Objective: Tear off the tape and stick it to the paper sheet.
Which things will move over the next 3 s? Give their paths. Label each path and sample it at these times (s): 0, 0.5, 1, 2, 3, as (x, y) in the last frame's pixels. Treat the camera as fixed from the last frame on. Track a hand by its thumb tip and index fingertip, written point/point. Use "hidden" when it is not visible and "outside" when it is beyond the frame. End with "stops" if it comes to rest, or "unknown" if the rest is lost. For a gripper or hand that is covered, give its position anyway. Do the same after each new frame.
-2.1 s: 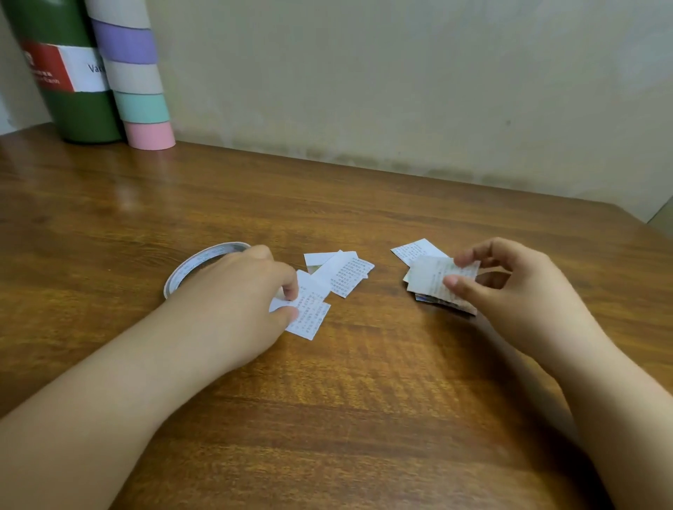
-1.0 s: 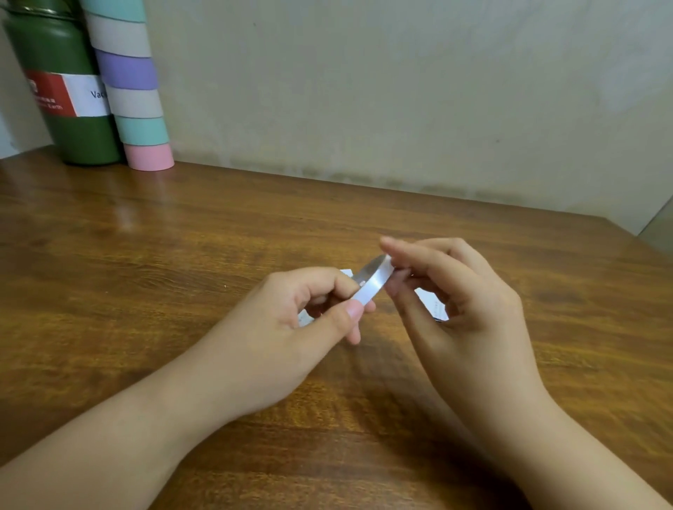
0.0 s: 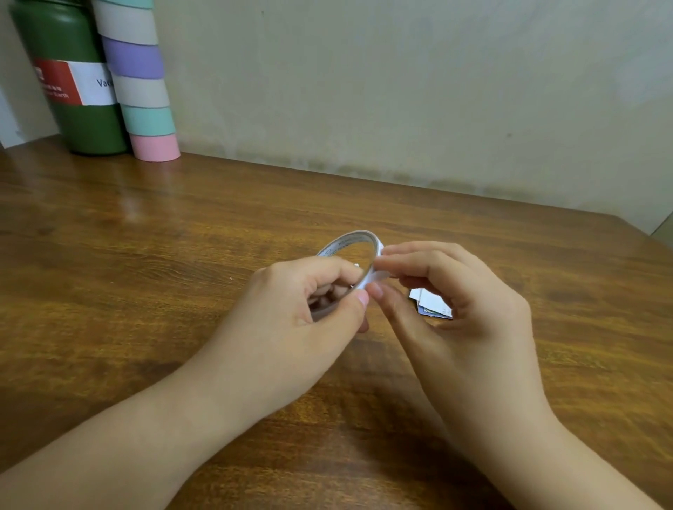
thin white tape roll: (342, 273) (345, 288) (345, 280) (325, 304) (324, 285)
small piece of tape: hidden hidden hidden (355, 247) (341, 244)
left hand: (370, 294)/(388, 291) (362, 288)/(361, 309) (345, 261)/(353, 289) (339, 288)/(382, 270) (332, 292)/(343, 272)
right hand: (377, 284)/(375, 264) (360, 295)/(362, 298) (365, 300)/(361, 311) (391, 308)/(342, 246) (399, 297)/(355, 249)

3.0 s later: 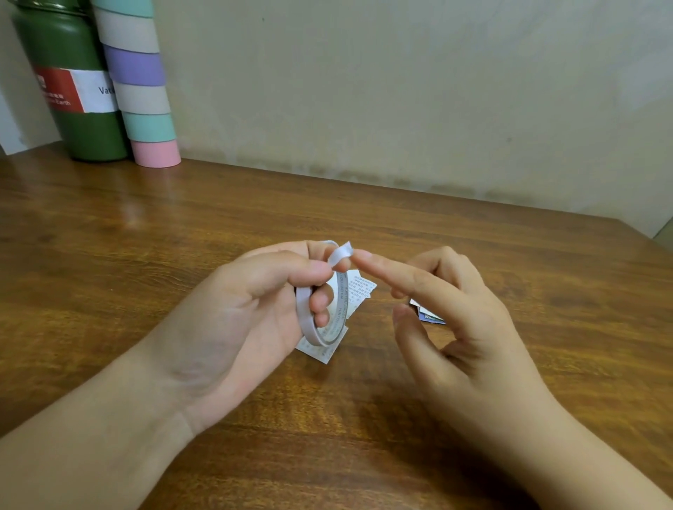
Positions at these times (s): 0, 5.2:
thin white tape roll: (323, 294) (361, 316)
small piece of tape: (341, 252) (406, 278)
left hand: (331, 302)/(343, 281) (360, 403)/(435, 298)
right hand: (399, 305)/(354, 257) (433, 273)/(431, 293)

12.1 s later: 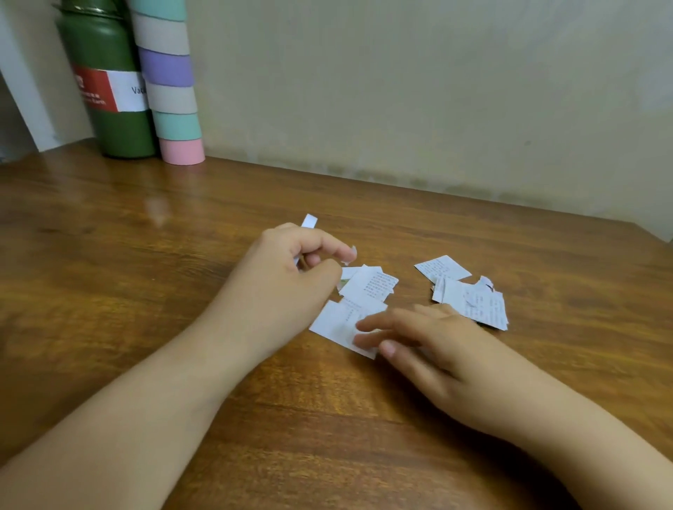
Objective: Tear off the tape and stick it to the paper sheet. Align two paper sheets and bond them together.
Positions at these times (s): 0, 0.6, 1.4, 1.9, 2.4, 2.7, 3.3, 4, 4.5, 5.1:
thin white tape roll: (305, 231) (371, 272) (370, 265) (357, 265) (338, 265) (337, 292) (347, 304) stops
small piece of tape: (351, 254) (409, 294) (396, 305) (390, 300) (404, 273) (409, 282) (399, 355) (404, 354) hidden hidden
paper slip with printed text: (345, 326) (408, 346) (408, 346) (408, 346) (409, 353) (411, 360) stops
left hand: (333, 259)/(368, 255) (386, 314)/(423, 308) (373, 320)/(412, 316) (370, 326)/(416, 292) (357, 317)/(384, 320) (380, 343)/(401, 342) (398, 360)/(393, 345) (401, 370)/(423, 346) (399, 358)/(413, 357) (389, 369)/(425, 343)
right hand: (376, 341)/(348, 328) (411, 292)/(396, 268) (405, 312)/(388, 316) (407, 309)/(383, 317) (430, 308)/(399, 311) (441, 305)/(401, 290) (428, 346)/(395, 360) (430, 347)/(400, 360) (446, 332)/(423, 331) (444, 346)/(401, 350)

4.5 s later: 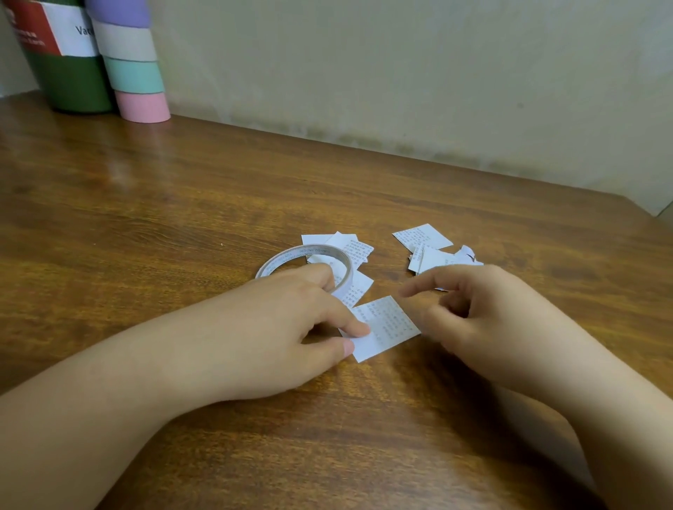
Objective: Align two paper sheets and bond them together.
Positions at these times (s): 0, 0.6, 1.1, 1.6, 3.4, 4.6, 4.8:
paper slip with character grid: (349, 286) (349, 286) (349, 286) (349, 286) (385, 234) (381, 311) (382, 311)
left hand: (366, 329)/(383, 328) (353, 341)/(394, 313) (346, 336)/(352, 329) (357, 358)/(372, 331) (331, 293)/(364, 296) (329, 327)/(374, 324) (323, 326)/(367, 325)
right hand: (419, 302)/(394, 300) (416, 316)/(367, 321) (419, 323)/(369, 324) (406, 303)/(382, 300) (388, 226)/(394, 220) (374, 299)/(391, 277) (377, 301)/(389, 275)

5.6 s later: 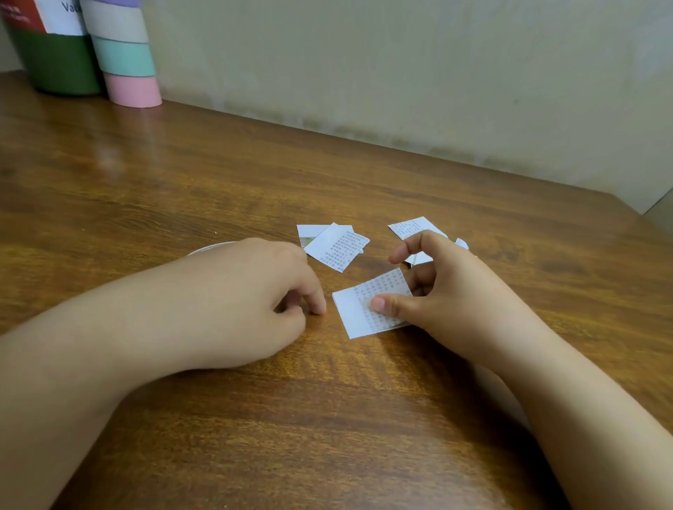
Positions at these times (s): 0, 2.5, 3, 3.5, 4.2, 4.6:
paper slip with printed text: hidden (376, 309) (374, 305) (383, 281) (395, 216) (383, 220)
paper slip with character grid: (373, 303) (375, 307) (373, 304) (383, 280) (396, 212) (382, 216)
right hand: (366, 296)/(388, 261) (390, 298)/(410, 266) (391, 291)/(401, 262) (396, 264)/(411, 247) (428, 218)/(437, 190) (414, 215)/(416, 229)

